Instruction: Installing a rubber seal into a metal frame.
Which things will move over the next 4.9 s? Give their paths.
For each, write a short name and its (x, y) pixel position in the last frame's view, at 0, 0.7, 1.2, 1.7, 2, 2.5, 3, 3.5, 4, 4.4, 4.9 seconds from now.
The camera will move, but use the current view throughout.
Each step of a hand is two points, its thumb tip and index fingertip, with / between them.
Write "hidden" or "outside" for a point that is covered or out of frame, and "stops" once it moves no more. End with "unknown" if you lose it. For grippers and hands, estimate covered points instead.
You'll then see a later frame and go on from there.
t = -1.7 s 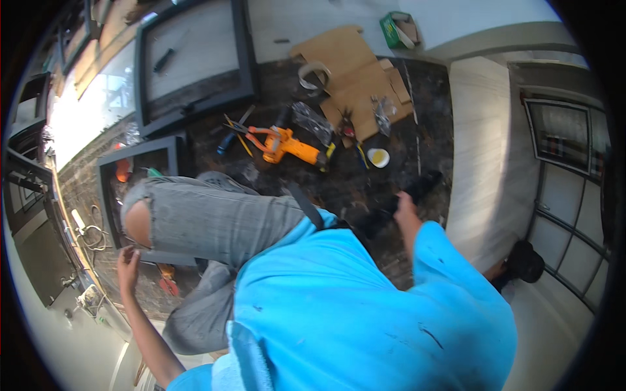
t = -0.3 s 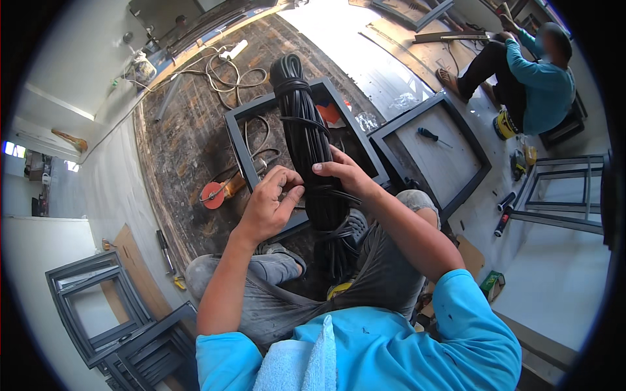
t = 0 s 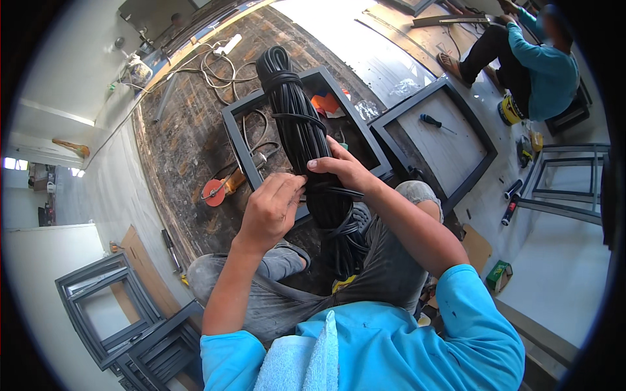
bundle of black rubber seal: (313, 161) (320, 129) (179, 123) (131, 217) (102, 239) (86, 305) (112, 322) (149, 297) (242, 311) hidden hidden
black rubber seal strip: hidden hidden hidden (264, 147) (282, 174) (306, 208) (339, 107) (167, 184) (262, 204) (224, 219) (336, 236)
left hand: (298, 190)/(300, 181) (318, 207)/(312, 181) (259, 166)/(237, 146) (174, 230)/(173, 197) (137, 235)/(131, 214) (104, 295)/(93, 271) (132, 316)/(125, 311) (158, 346)/(142, 340) (248, 324)/(232, 324) (206, 224)/(199, 199) (322, 196)/(324, 189)
right hand: (312, 164)/(304, 143) (328, 156)/(312, 124) (295, 197)/(287, 150) (318, 170)/(300, 170) (308, 214)/(303, 212) (322, 166)/(320, 167) (368, 98)/(363, 109) (247, 66)/(252, 70) (275, 183)/(266, 177) (244, 222)/(231, 206) (355, 198)/(343, 185)

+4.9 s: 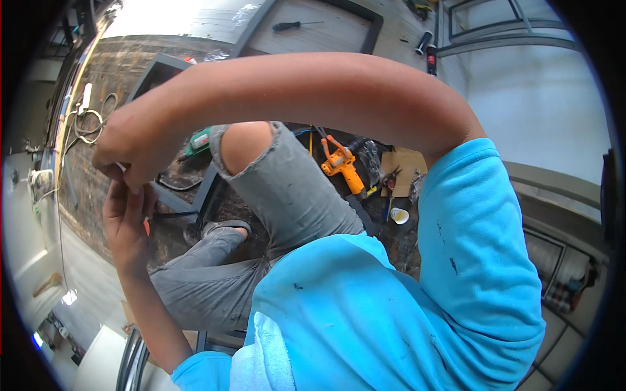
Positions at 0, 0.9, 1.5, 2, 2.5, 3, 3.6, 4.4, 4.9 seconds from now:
black rubber seal strip: (168, 214) (164, 162) (199, 165) (185, 155) (140, 176) (138, 180) (110, 213) (132, 220) (138, 215)
tin snips with yellow and blue handles: hidden (381, 186) (374, 197) (403, 170) (329, 118) (321, 155) (180, 139) (141, 169) (144, 170)
left hand: (134, 190)/(140, 179) (174, 190)/(179, 175) (201, 185)/(207, 172) (192, 183)/(190, 171) (139, 194)/(153, 182) (147, 198)/(142, 185) (124, 213)/(126, 215) (137, 205)/(142, 207) (124, 221)/(129, 213)
right hand: (136, 177)/(132, 170) (370, 186)/(375, 189) (372, 189)/(372, 192) (400, 181)/(401, 178) (368, 180)/(372, 166) (330, 207)/(303, 152) (211, 195)/(201, 179) (165, 207)/(163, 198) (168, 206)/(168, 198)

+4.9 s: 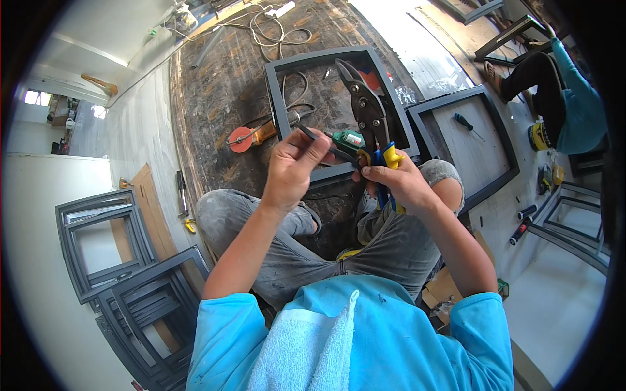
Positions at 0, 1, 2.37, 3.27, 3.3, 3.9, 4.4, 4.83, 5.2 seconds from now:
black rubber seal strip: (333, 149) (268, 168) (192, 208) (230, 179) (227, 177) (400, 106) (391, 144) (365, 192) (359, 183)
tin snips with yellow and blue handles: (374, 132) (515, 194) (497, 167) (424, 195) (423, 193) (435, 94) (426, 116) (430, 164) (429, 157)
left hand: (323, 139)/(327, 138) (266, 121)/(266, 129) (91, 195)/(98, 185) (230, 181)/(230, 167) (226, 179)/(225, 165) (392, 111)/(395, 104) (365, 152)/(360, 158) (311, 204)/(309, 207) (293, 203)/(290, 202)
right hand: (365, 172)/(364, 166) (498, 263)/(487, 244) (493, 194)/(488, 164) (406, 247)/(407, 222) (404, 245)/(404, 223) (417, 112)/(415, 110) (420, 139)/(421, 135) (417, 176)/(421, 174) (419, 168)/(423, 167)

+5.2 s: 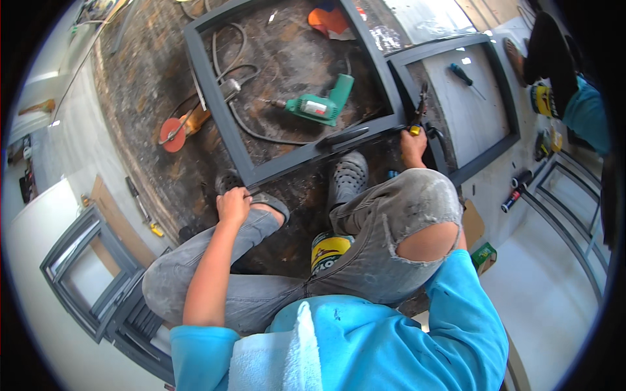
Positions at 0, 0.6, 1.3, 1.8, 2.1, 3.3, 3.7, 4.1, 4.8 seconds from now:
black rubber seal strip: (328, 159) (321, 158) (328, 159) (327, 157) (326, 157) (321, 161) (237, 131) (186, 139) (184, 144)
tin snips with yellow and blue handles: (418, 117) (419, 119) (419, 120) (422, 120) (425, 120) (430, 121) (430, 140) (239, 191) (228, 187)
left hand: (250, 198)/(247, 197) (251, 192)/(244, 192) (247, 196)/(240, 197) (248, 192)/(238, 195) (246, 192)/(242, 193) (245, 199)/(246, 197) (195, 167)/(198, 156) (162, 175)/(159, 159) (168, 184)/(166, 161)
right hand: (405, 131)/(409, 129) (404, 131)/(409, 131) (403, 130)/(407, 130) (406, 129)/(409, 129) (406, 128)/(411, 128) (412, 132)/(415, 131) (416, 206)/(412, 166) (274, 234)/(278, 203) (267, 223)/(267, 191)

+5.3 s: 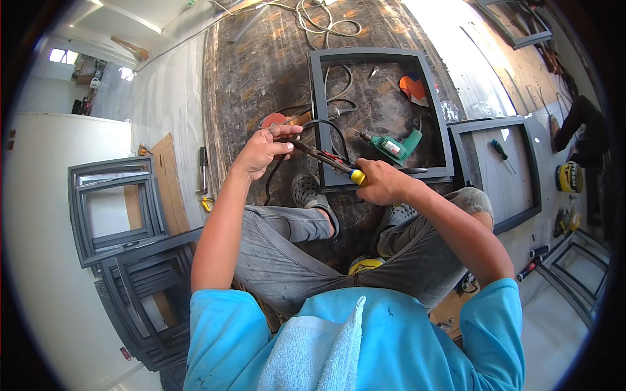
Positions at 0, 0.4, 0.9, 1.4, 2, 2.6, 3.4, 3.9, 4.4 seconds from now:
black rubber seal strip: (328, 122) (320, 160) (285, 168) (367, 161) (445, 218) (431, 219) (428, 207) (357, 191) (312, 155)
tin snips with yellow and blue handles: (335, 162) (386, 154) (484, 215) (501, 221) (464, 254) (453, 253) (463, 246) (460, 235) (412, 222)
left hand: (292, 148)/(300, 131) (282, 143)/(285, 131) (277, 133)/(276, 128) (364, 169)/(361, 154) (436, 216)/(444, 215) (420, 216)/(428, 216) (418, 206)/(424, 209) (363, 144)/(362, 142) (286, 89)/(285, 91)
right hand: (360, 188)/(361, 173) (410, 183)/(407, 160) (470, 232)/(473, 222) (479, 247)/(484, 234) (463, 316)/(464, 273) (456, 315)/(459, 268) (464, 303)/(467, 275) (451, 257)/(461, 248) (400, 235)/(426, 236)

